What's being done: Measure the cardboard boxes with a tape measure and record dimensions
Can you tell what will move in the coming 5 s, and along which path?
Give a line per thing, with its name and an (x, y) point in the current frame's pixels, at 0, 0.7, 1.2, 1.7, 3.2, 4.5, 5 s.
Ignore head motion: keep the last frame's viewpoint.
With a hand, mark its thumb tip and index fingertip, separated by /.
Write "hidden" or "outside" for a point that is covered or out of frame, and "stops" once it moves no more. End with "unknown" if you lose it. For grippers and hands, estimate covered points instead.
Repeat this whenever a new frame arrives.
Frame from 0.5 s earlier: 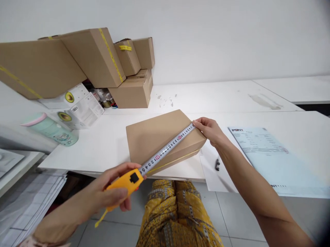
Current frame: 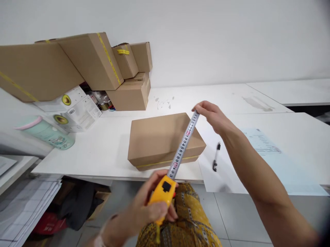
yellow tape measure: (162, 195) (187, 194) (185, 194) (122, 191) (174, 198) hidden (188, 226)
flat cardboard box with yellow tape: (164, 141) (164, 141) (164, 141) (164, 141) (165, 129) (155, 133) (155, 133)
left hand: (168, 204)/(171, 176) (183, 184)/(191, 175) (184, 183)/(193, 175) (127, 189)/(122, 173) (178, 201)/(175, 177) unknown
right hand: (193, 108)/(195, 113) (162, 117)/(169, 119) (170, 112)/(169, 117) (211, 128)/(201, 128) (183, 112)/(170, 105) (235, 152)/(221, 135) (219, 195)/(205, 193)

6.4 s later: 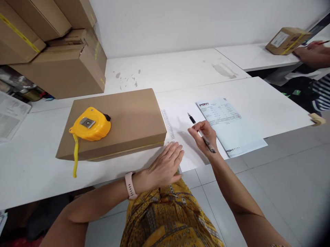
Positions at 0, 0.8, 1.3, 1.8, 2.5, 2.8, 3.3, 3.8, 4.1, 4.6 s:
black and clear pen: (201, 133) (195, 128) (194, 130) (193, 130) (194, 129) (194, 128) (194, 129) (194, 129) (195, 130) (194, 127)
left hand: (184, 174)/(186, 153) (176, 159)/(182, 145) stops
right hand: (189, 128)/(194, 130) (176, 128)/(181, 132) (177, 131)/(181, 135) (176, 131)/(180, 135) (177, 131)/(181, 135) (177, 132)/(181, 135) (177, 131)/(182, 135) (177, 131)/(182, 135) (177, 128)/(179, 129) (177, 132)/(182, 134)

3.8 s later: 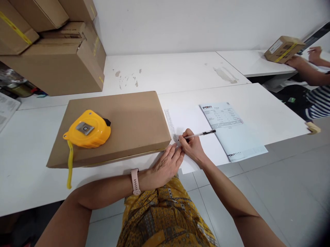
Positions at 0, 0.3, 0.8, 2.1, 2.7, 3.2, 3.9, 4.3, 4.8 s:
right hand: (179, 137)/(184, 141) (179, 134)/(181, 135) (179, 137)/(184, 140) stops

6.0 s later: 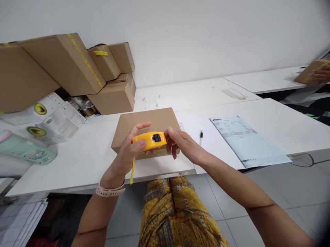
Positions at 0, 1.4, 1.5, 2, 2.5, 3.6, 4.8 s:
yellow tape measure: (150, 141) (106, 127) (106, 127) (104, 129) (101, 132) (167, 187) (112, 180)
left hand: (148, 139)/(149, 126) (99, 118)/(108, 121) (99, 119)/(108, 122) (97, 120)/(106, 123) (96, 123)/(105, 126) (157, 179)/(166, 167) (111, 179)/(110, 166)
right hand: (168, 128)/(160, 144) (170, 118)/(173, 126) (170, 118)/(173, 126) (170, 118)/(174, 126) (169, 119)/(176, 126) (151, 110)/(152, 114) (177, 140)/(173, 128)

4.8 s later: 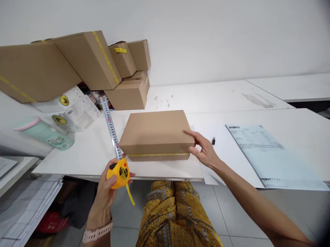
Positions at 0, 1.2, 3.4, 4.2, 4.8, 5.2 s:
yellow tape measure: (119, 174) (163, 194) (176, 233) (157, 205) (144, 131) (144, 129)
flat cardboard box with yellow tape: (157, 134) (157, 122) (147, 133) stops
black and clear pen: (213, 144) (213, 144) (213, 144) (213, 144) (221, 148) (226, 145)
left hand: (119, 175)/(119, 161) (166, 196)/(170, 176) outside/(184, 211) (172, 207)/(162, 168) (156, 131)/(149, 117) (206, 185)/(205, 166)
right hand: (188, 145)/(185, 131) (181, 104)/(169, 97) (270, 146)/(239, 130) (228, 154)/(220, 151) (218, 143)/(218, 147) (205, 144)/(207, 146)

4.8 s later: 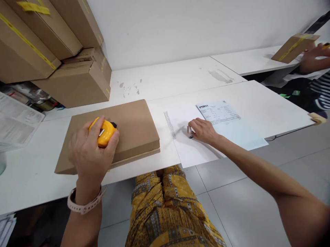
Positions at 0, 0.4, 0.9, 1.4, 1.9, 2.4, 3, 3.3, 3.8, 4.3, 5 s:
left hand: (114, 132)/(100, 115) (182, 171)/(180, 152) (176, 162)/(179, 148) stops
right hand: (189, 127)/(189, 130) (177, 131)/(180, 131) (175, 135)/(180, 139) stops

